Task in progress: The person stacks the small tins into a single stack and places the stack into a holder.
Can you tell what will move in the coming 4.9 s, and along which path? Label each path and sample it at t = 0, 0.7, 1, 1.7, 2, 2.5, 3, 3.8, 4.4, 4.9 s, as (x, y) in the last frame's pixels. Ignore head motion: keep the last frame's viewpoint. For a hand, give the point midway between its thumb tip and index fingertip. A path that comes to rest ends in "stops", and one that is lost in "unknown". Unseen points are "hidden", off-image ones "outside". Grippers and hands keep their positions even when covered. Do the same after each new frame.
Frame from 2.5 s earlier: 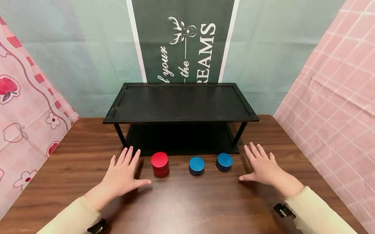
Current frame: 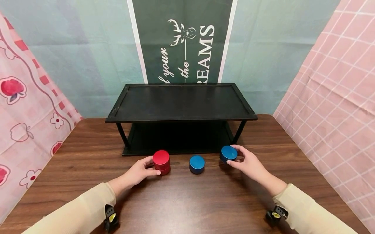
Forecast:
blue round tin: (229, 154) (230, 147) (226, 146) (214, 146) (208, 145) (200, 146) (192, 146) (179, 147) (169, 150) (161, 152)
right hand: (233, 155) (234, 147) (231, 147) (218, 147) (212, 146) (204, 145) (196, 146) (182, 147) (172, 150) (164, 152)

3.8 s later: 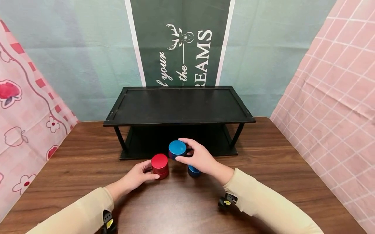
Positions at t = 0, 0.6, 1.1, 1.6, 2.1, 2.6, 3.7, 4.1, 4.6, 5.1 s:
blue round tin: (177, 150) (168, 153) (160, 155) stops
blue round tin: (194, 172) (194, 172) (194, 172) (194, 172) (194, 172) (197, 167) (197, 157) (198, 153) (197, 148) (193, 146)
right hand: (181, 150) (170, 153) (163, 156) (162, 156) (181, 153) (198, 165) (200, 158) (200, 154) (199, 148) (195, 144)

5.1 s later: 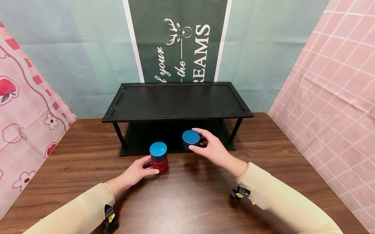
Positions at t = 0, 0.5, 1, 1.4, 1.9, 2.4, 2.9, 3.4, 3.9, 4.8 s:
red round tin: (160, 166) (160, 166) (160, 166) (160, 166) (160, 167) (160, 166) (160, 166) (164, 166) (173, 166) (188, 160)
blue round tin: (158, 151) (158, 151) (158, 151) (158, 151) (158, 151) (158, 151) (159, 156) (163, 156) (174, 156) (190, 150)
blue round tin: (191, 140) (184, 138) (174, 138) (166, 140) (156, 142) (155, 144) (156, 144) (161, 144) (174, 143) (193, 137)
right hand: (194, 139) (188, 138) (179, 138) (170, 139) (162, 142) (161, 143) (168, 161) (169, 165) (179, 165) (192, 159)

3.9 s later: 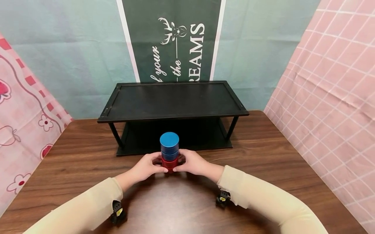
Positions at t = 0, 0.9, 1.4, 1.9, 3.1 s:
red round tin: (170, 165) (184, 158) (187, 146) (187, 127) (184, 100)
blue round tin: (170, 155) (186, 149) (189, 136) (190, 113) (186, 86)
blue round tin: (169, 142) (186, 136) (190, 120) (190, 95) (186, 70)
left hand: (171, 164) (185, 158) (188, 146) (189, 126) (185, 101)
right hand: (176, 164) (189, 158) (191, 146) (192, 128) (190, 101)

